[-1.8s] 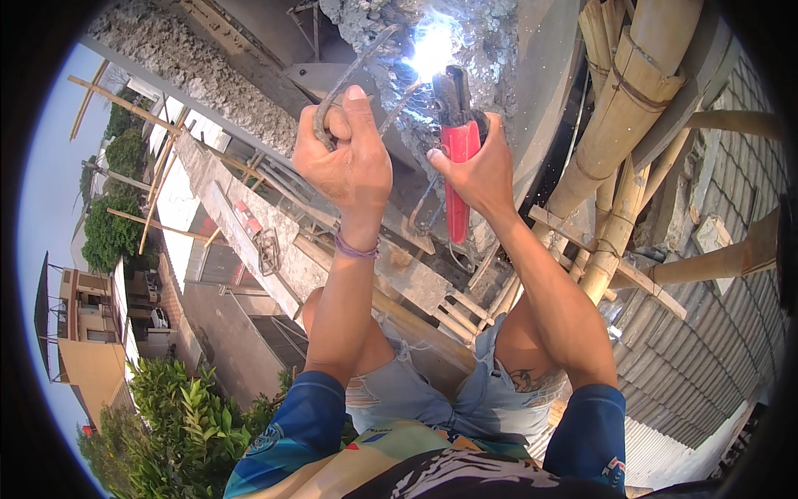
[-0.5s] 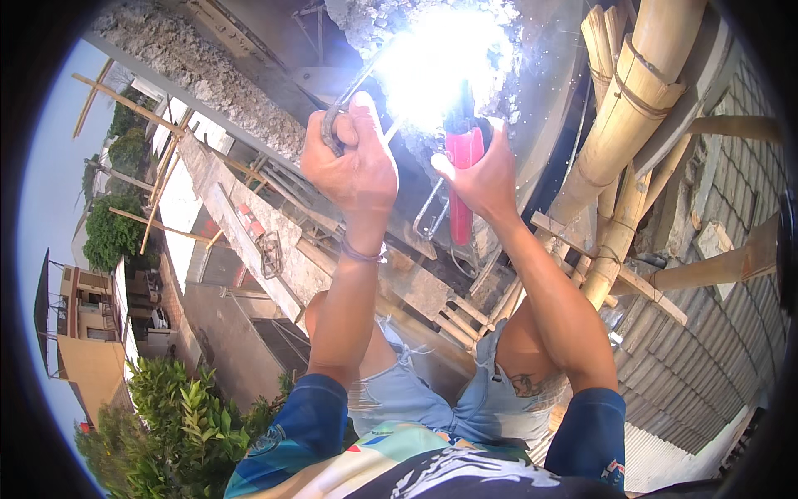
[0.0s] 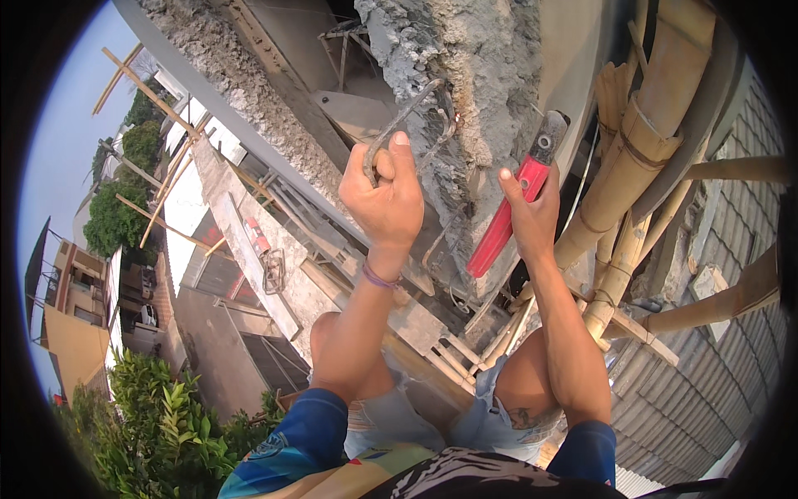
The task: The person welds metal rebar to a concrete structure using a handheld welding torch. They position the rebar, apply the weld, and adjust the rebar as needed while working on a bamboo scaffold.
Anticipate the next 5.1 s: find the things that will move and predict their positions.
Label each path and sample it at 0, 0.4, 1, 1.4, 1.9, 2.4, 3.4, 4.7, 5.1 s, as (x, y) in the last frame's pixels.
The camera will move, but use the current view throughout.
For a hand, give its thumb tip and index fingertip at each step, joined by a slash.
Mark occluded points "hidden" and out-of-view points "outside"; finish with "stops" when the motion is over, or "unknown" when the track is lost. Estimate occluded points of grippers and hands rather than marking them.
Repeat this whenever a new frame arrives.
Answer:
red welding electrode holder: (524, 190) (501, 187) (494, 182) (494, 183) (492, 181) (491, 180) (512, 179) (595, 315) (582, 353)
right hand: (501, 171)/(533, 154) (478, 186)/(511, 149) (473, 187)/(501, 144) (473, 187)/(499, 143) (472, 186)/(500, 140) (471, 185)/(496, 142) (490, 175)/(513, 148) (584, 320)/(586, 314) (581, 352)/(586, 348)

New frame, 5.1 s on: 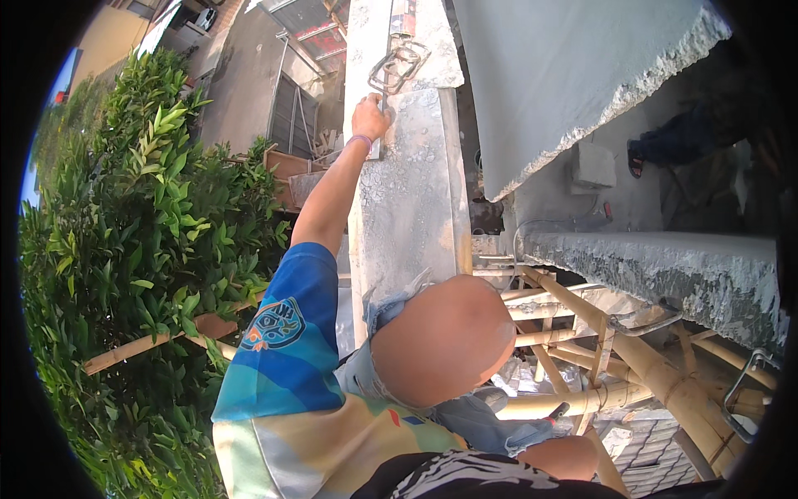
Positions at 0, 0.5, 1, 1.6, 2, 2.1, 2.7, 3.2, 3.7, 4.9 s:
red welding electrode holder: (556, 414) hidden hidden hidden hidden hidden hidden hidden (588, 430) (580, 401)
thin welding electrode rod: hidden hidden hidden hidden hidden hidden (334, 59) (384, 44) hidden hidden
bunch of bent rebar stirrups: (398, 69) (409, 63) (408, 87) stops
left hand: (386, 111)/(379, 98) (412, 76)/(396, 54) (413, 57)/(403, 47) (408, 58)/(409, 58) (379, 65)/(381, 67) (379, 72)/(381, 74) (385, 145)/(384, 122) (454, 163)/(452, 151) (611, 165)/(612, 148) unknown
right hand: (557, 415)/(560, 413) (570, 411)/(574, 411) (557, 418)/(561, 417) (481, 460)/(489, 462) (484, 460)/(492, 461) (487, 456)/(496, 457) (472, 457)/(485, 457) (473, 471)/(485, 470) (606, 425)/(595, 411) (601, 398)/(592, 380)

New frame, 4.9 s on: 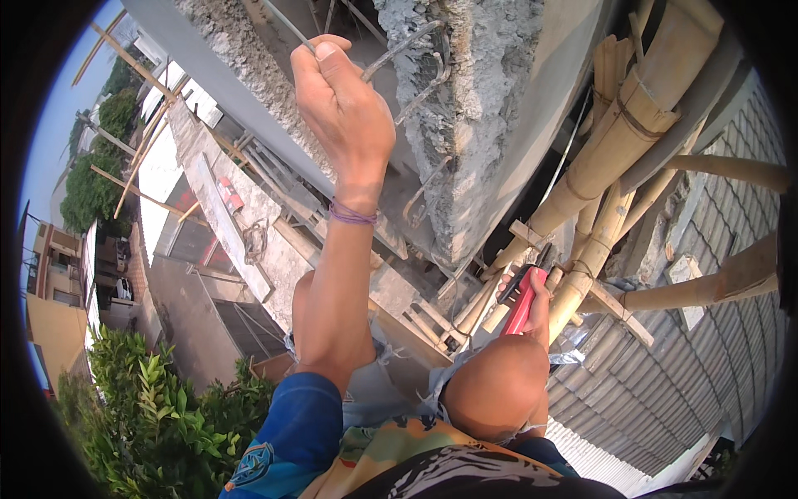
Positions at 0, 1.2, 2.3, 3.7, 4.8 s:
red welding electrode holder: (526, 291) (524, 299) (511, 308) (529, 345) hidden
thin welding electrode rod: (284, 20) (130, 97) (444, 224) (563, 260) hidden
left hand: (320, 44)/(348, 49) (242, 120)/(286, 102) (516, 261)/(511, 253) (413, 346)/(421, 319) (410, 308)/(405, 293)
right hand: (536, 269)/(516, 269) (533, 276)/(512, 278) (493, 308)/(495, 294) (537, 329)/(532, 321) unknown

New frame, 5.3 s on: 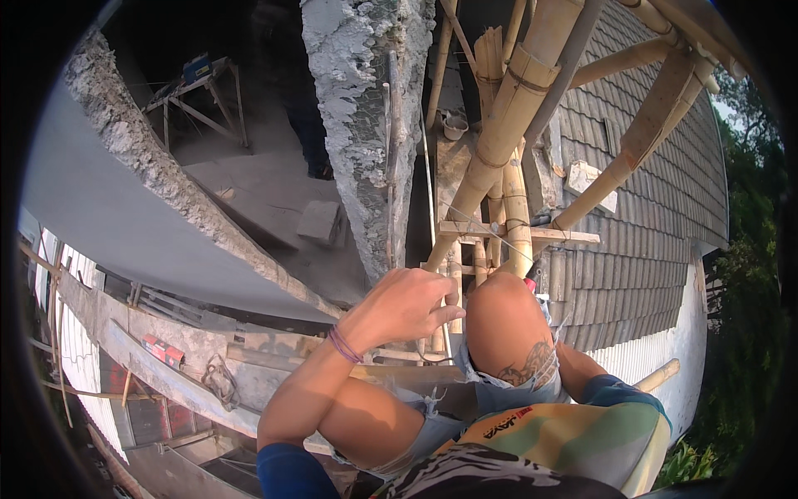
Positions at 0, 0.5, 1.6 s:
red welding electrode holder: hidden (571, 257) (542, 224)
thin welding electrode rod: hidden (528, 157) (488, 126)
left hand: (454, 309)/(438, 305) (371, 153)/(330, 127) (363, 99)/(372, 153)

